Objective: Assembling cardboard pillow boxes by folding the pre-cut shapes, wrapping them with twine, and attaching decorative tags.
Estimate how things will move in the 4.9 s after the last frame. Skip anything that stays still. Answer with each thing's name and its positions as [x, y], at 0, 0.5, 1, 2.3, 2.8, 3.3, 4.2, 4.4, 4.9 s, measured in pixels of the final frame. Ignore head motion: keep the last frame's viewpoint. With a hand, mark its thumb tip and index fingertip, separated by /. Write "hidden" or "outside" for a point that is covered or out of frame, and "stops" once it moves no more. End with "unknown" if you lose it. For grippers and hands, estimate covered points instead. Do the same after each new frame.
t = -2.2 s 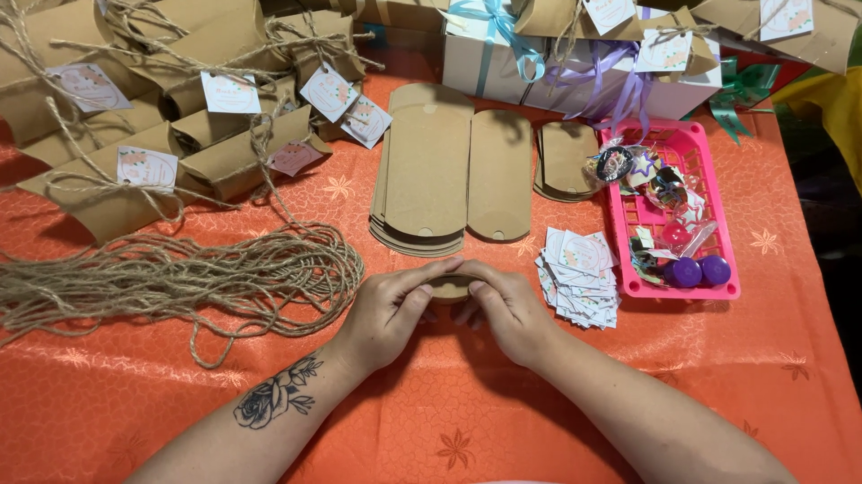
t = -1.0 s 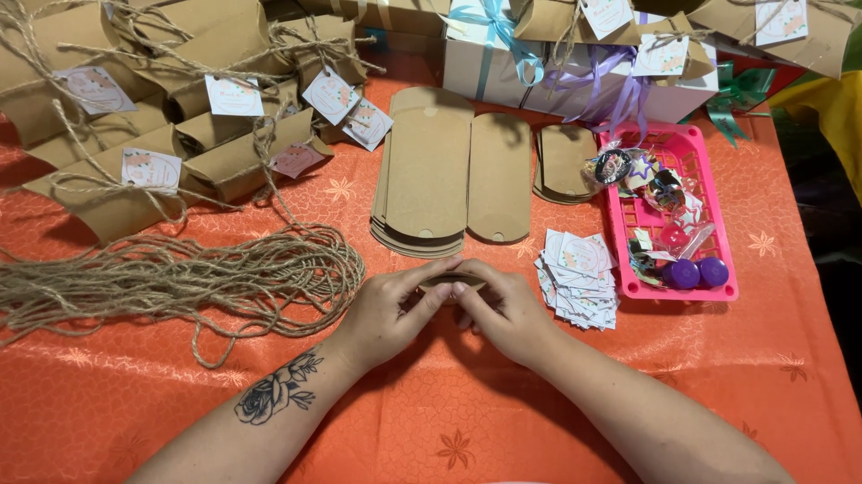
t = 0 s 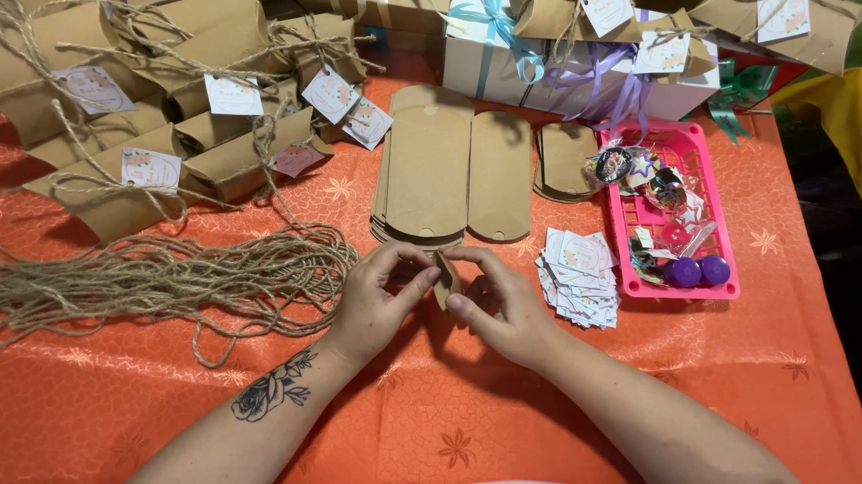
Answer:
left hand: [435, 271]/[426, 262] [439, 275]/[439, 271] [437, 279]/[425, 283] [430, 295]/[437, 276] [432, 300]/[441, 279] [441, 286]/[425, 256] [406, 233]/[421, 226] [401, 244]/[414, 232] [407, 252]/[418, 242]
right hand: [449, 299]/[444, 255] [473, 270]/[467, 263] [470, 268]/[464, 265] [459, 285]/[444, 277] [480, 279]/[439, 276] [497, 253]/[460, 245] [471, 268]/[459, 245] [480, 256]/[463, 236] [487, 249]/[469, 235]

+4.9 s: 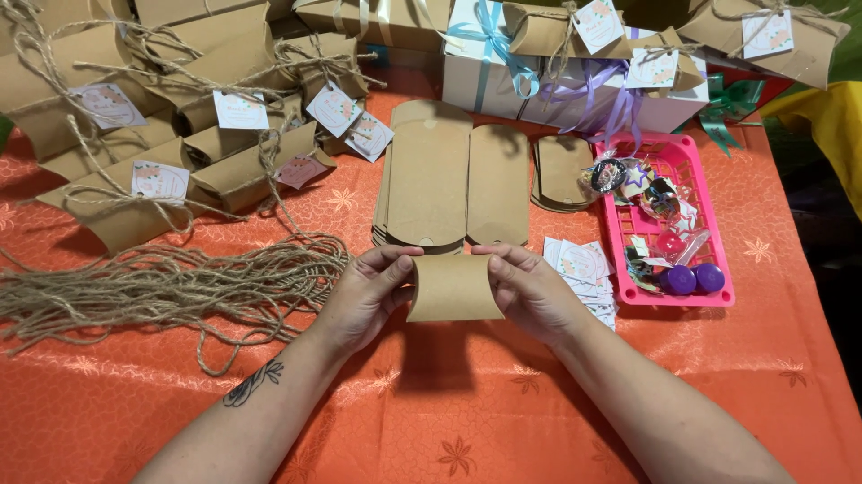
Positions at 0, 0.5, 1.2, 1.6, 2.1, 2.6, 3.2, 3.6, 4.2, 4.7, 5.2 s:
small kraft pillow box: [453, 288] [436, 247] [461, 297] [462, 347] stops
length of jute twine: hidden hidden hidden hidden hidden hidden hidden [253, 273] [441, 231] [514, 203] [522, 221]
left hand: [409, 260]/[419, 251] [387, 239]/[392, 225] [426, 266]/[430, 250] [299, 207]/[305, 202] [304, 221]/[311, 231] [333, 276]/[335, 238] [293, 220]/[299, 197] [245, 227]/[300, 222] [330, 277]/[360, 251] [360, 263]/[388, 238] [377, 277]/[387, 272]
right hand: [486, 256]/[469, 243] [477, 262]/[477, 240] [472, 290]/[462, 262] [470, 285]/[469, 261] [358, 280]/[356, 284] [323, 254]/[318, 244] [305, 291]/[288, 297] [267, 280]/[267, 271] [593, 149]/[585, 149] [730, 121]/[709, 126] [768, 115]/[742, 132]

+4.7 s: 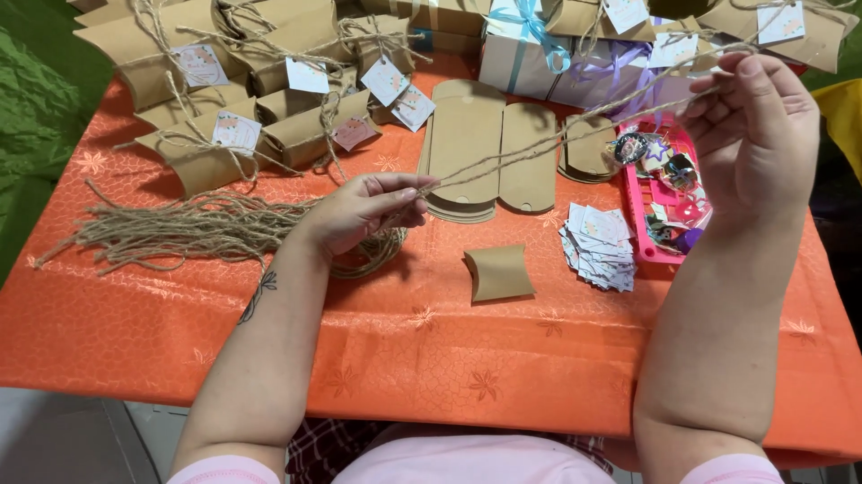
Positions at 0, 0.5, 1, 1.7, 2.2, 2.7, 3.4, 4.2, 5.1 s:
small kraft pillow box: [498, 273] [498, 273] [498, 273] [498, 273] [498, 273] [498, 273] [498, 273] [508, 260] [498, 219]
length of jute twine: [552, 141] [559, 156] [567, 173] [568, 221] [522, 300] [503, 266] [491, 272] [486, 305] [477, 291]
left hand: [412, 198]/[434, 182] [425, 211]/[433, 211] [435, 221]/[441, 224] [424, 284]/[431, 279] [505, 311]/[525, 251] [464, 237]/[470, 235] [449, 243]/[455, 244] [478, 291]/[465, 269] [466, 242]/[456, 243]
right hand: [743, 59]/[725, 66] [776, 55]/[754, 71] [751, 72]/[741, 99] [742, 95]/[735, 112] [528, 236]/[532, 252] [550, 253]/[536, 241] [536, 243]/[531, 238] [529, 272]/[535, 270] [518, 237]/[525, 235]

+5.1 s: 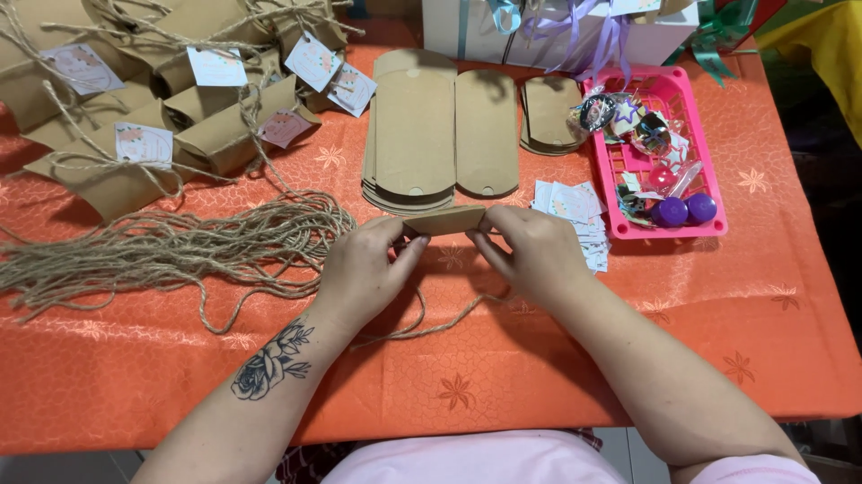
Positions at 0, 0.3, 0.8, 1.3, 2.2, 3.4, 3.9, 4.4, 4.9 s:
small kraft pillow box: [446, 222] [445, 211] [442, 203] [447, 223] [455, 217] [459, 234] [456, 250] [448, 223] [450, 203]
length of jute twine: [438, 296] [437, 290] [447, 263] [452, 274] [447, 268] [451, 272] [460, 268] [455, 263] [459, 257]
left hand: [420, 244]/[411, 244] [424, 230]/[427, 229] [423, 222]/[430, 214] [433, 248]/[444, 245] [417, 241]/[401, 187] [426, 269]/[427, 211] [430, 247]/[430, 244] [414, 216]/[427, 212] [409, 213]/[418, 209]
right hand: [477, 232]/[484, 229] [489, 213]/[483, 217] [467, 230]/[460, 229] [473, 234]/[466, 233] [462, 239]/[457, 225] [478, 231]/[472, 205] [472, 239]/[460, 216] [480, 214]/[483, 178] [486, 210]/[485, 198]

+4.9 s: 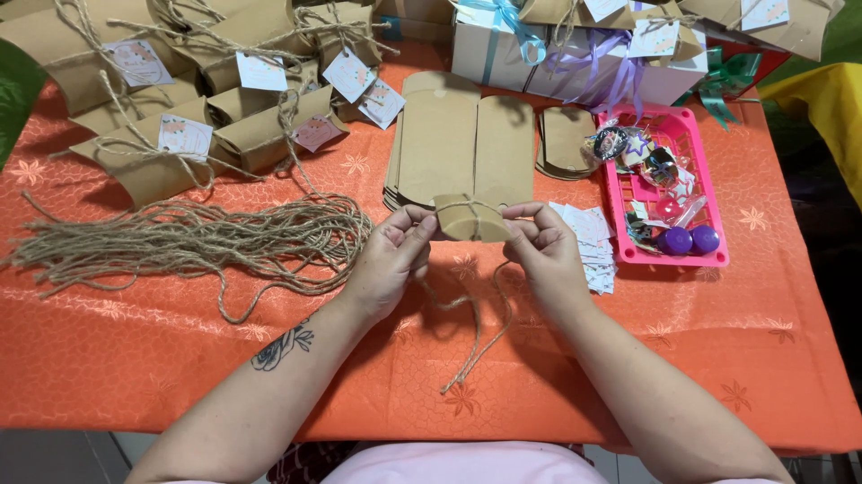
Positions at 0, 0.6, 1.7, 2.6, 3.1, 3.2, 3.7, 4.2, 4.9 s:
small kraft pillow box: [471, 218] [468, 232] [477, 234] [469, 236] [466, 262] [464, 265] [460, 273] [469, 273] [469, 274]
length of jute twine: [475, 269] [469, 267] [467, 270] [471, 261] [467, 266] [464, 270] [460, 273] [491, 288] [461, 268]
left hand: [431, 224]/[440, 221] [440, 234]/[452, 228] [449, 242]/[455, 256] [439, 237]/[456, 220] [448, 283]/[452, 230] [446, 291]/[449, 239] [421, 250]/[413, 214] [461, 288]/[463, 263] [467, 260]/[475, 237]
right hand: [505, 227]/[504, 216] [497, 231]/[498, 230] [490, 253]/[484, 238] [486, 244]/[484, 244] [491, 270]/[484, 265] [491, 268]/[487, 247] [466, 297]/[464, 245] [517, 238]/[492, 235] [473, 283]/[472, 287]

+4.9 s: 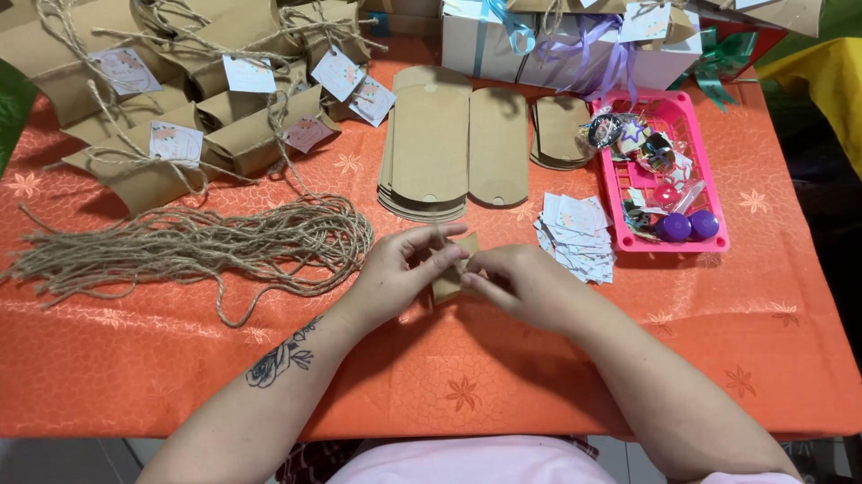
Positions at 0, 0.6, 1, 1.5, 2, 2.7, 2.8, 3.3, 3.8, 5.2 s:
length of jute twine: [455, 262] [460, 274] [459, 274] [464, 279] [444, 267] [476, 259] [478, 259] [460, 268] [474, 258] [469, 280]
white floral gift tag: hidden [560, 214] [564, 209] [490, 232] [470, 259] [535, 239] [542, 229] stops
left hand: [460, 254]/[468, 231] [450, 241]/[458, 213] [446, 238]/[460, 225] [449, 243]/[459, 220] [447, 235]/[462, 236] [453, 251]/[467, 234] [457, 256]/[468, 242] [464, 268]/[474, 248] [470, 263]/[476, 262] [466, 265]/[470, 258]
right hand: [468, 277]/[468, 282] [579, 249]/[568, 222] [572, 210]/[573, 205] [502, 235]/[508, 227] [493, 245]/[480, 245] [539, 228]/[529, 215] [526, 215]/[520, 199] [462, 268]/[463, 262] [484, 247]/[476, 218] [478, 255]/[477, 254]

